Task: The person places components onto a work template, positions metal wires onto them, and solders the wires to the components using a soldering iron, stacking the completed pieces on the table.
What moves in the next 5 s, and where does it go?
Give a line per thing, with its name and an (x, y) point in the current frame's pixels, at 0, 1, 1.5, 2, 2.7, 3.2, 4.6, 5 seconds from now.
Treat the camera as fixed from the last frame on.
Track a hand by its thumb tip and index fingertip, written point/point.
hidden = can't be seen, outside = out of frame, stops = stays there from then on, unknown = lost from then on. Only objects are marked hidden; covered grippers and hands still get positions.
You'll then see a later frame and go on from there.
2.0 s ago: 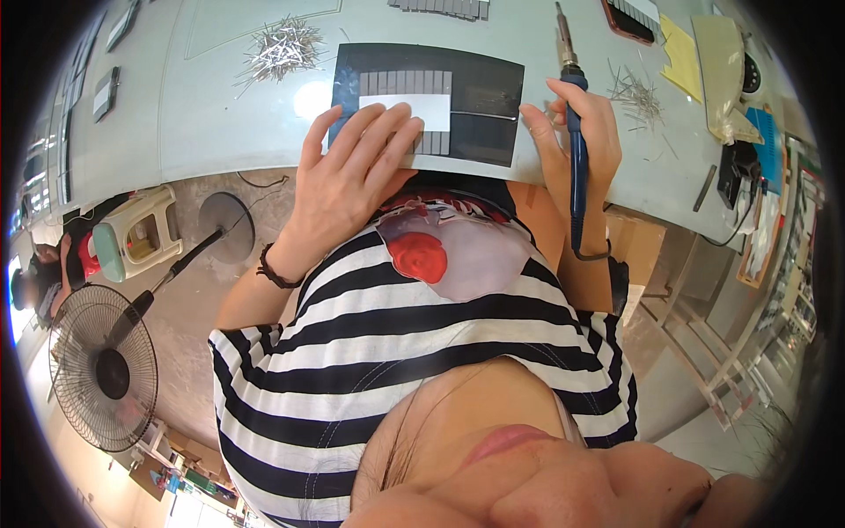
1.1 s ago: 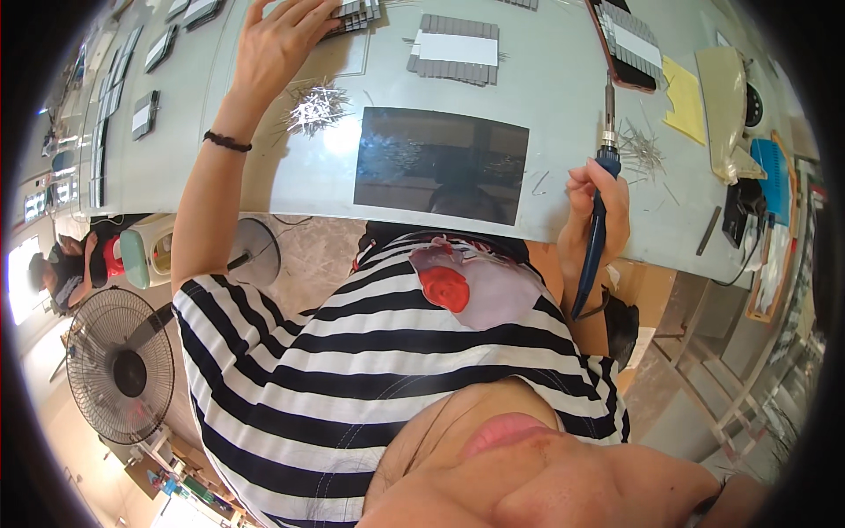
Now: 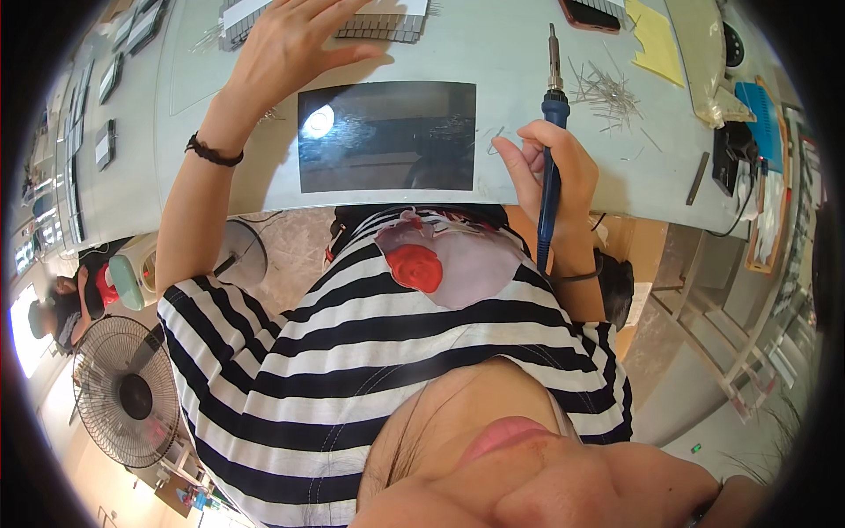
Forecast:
blue soldering iron: (553, 143) (559, 139) (565, 138) (561, 138) (520, 138) (531, 126) (517, 130) (522, 123)
gray slatted component with white tape: (385, 9) (389, 12) (394, 4) (399, 110) (407, 132) (405, 132) (404, 129) (403, 121)
short metal wire: (495, 139) hidden hidden (505, 138) (471, 134) (468, 122) (458, 131) (459, 129)
left hand: (392, 43)/outside (388, 54)/outside (384, 31)/(390, 7) (375, 135)/(381, 122) (434, 207)/(434, 148) (435, 207)/(426, 152) (441, 213)/(439, 144) (448, 203)/(448, 132)
right hand: (498, 143)/(524, 132) (506, 138)/(529, 124) (510, 134)/(532, 125) (515, 134)/(533, 124) (485, 128)/(494, 121) (489, 118)/(505, 111) (476, 135)/(496, 121) (476, 127)/(498, 112)

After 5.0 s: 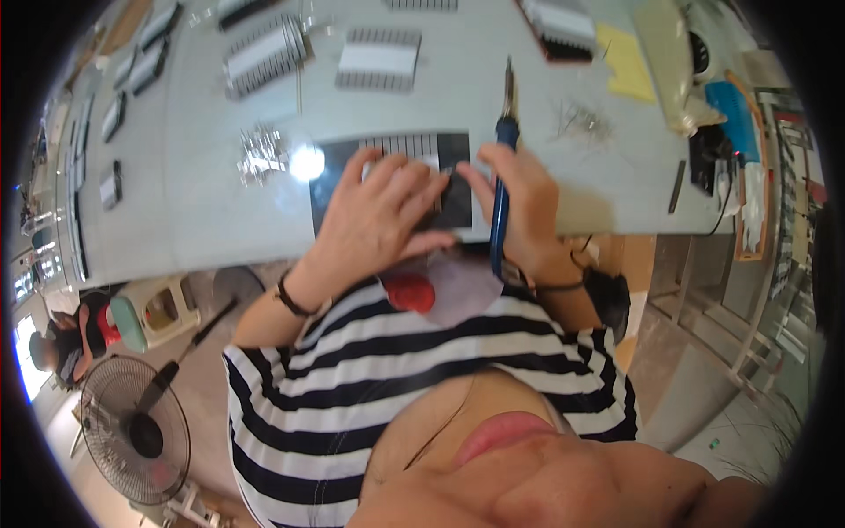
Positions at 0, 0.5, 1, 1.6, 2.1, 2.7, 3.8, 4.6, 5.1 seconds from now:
blue soldering iron: (504, 161) (505, 167) (504, 166) (502, 165) (502, 165) (508, 165) (561, 188) stops
left hand: (446, 240)/(440, 177) (446, 238)/(441, 178) (448, 238)/(446, 176) (443, 236)/(439, 179) (443, 235)/(441, 176) (444, 233)/(441, 176) (443, 230)/(435, 177) (438, 230)/(429, 183) (437, 227)/(425, 185)
right hand: (464, 169)/(483, 154) (462, 170)/(479, 152) (464, 168)/(480, 152) (460, 169)/(478, 152) (460, 170)/(478, 153) (461, 173)/(478, 154) (541, 175)/(559, 185) (519, 181)/(535, 187) (530, 180)/(545, 188)

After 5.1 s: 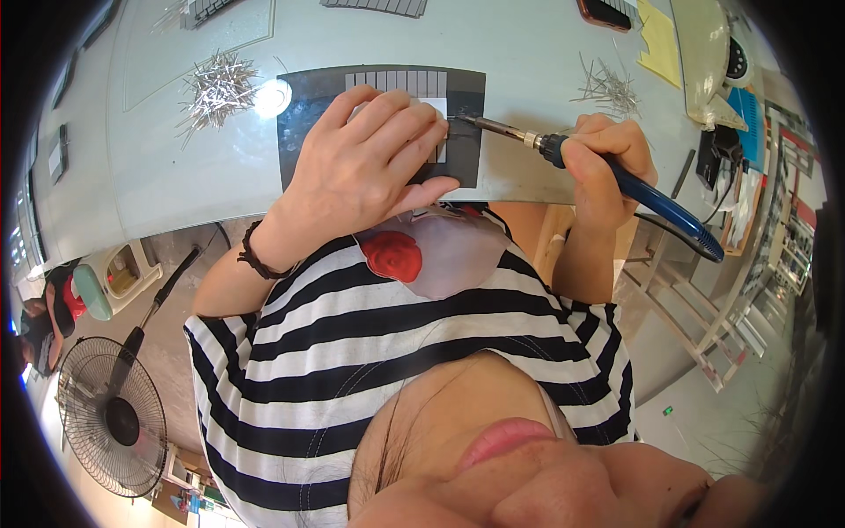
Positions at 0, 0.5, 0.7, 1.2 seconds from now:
blue soldering iron: (597, 166) (592, 168) (597, 162) (610, 139)
left hand: (443, 177)/(436, 128) (449, 179)/(446, 127) (450, 177)/(442, 127) (380, 167)/(367, 130)
right hand: (567, 143)/(582, 155) (553, 144)/(574, 155) (559, 140)/(578, 149) (596, 138)/(622, 132)

